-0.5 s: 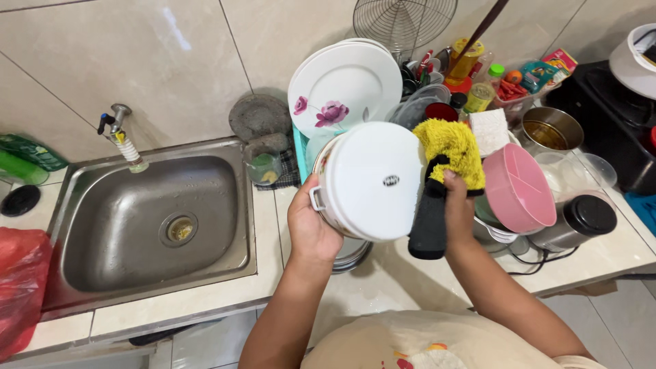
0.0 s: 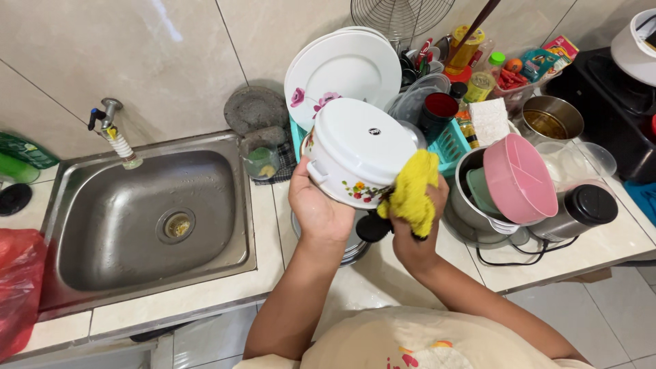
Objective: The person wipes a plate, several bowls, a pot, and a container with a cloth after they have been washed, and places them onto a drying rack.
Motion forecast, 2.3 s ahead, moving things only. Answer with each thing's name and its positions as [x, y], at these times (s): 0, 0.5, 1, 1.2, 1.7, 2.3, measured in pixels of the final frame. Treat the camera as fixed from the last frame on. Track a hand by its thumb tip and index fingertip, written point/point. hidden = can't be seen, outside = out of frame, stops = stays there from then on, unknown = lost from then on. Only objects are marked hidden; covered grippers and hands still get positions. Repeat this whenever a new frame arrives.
white enamel pot with floral print: [359, 154] [343, 152] [350, 184] [366, 199] [378, 209] [350, 196]
yellow and black cloth: [410, 197] [387, 202] [408, 195] [422, 169] [414, 190] [408, 188]
left hand: [306, 155]/[326, 126] [342, 174]/[351, 144] [390, 236]/[367, 164] [427, 258]/[402, 215] [374, 253]/[377, 213] [312, 220]/[324, 171]
right hand: [396, 208]/[421, 183] [374, 223]/[381, 200] [411, 209]/[411, 174] [420, 175]/[415, 144] [415, 199]/[420, 162] [408, 203]/[416, 172]

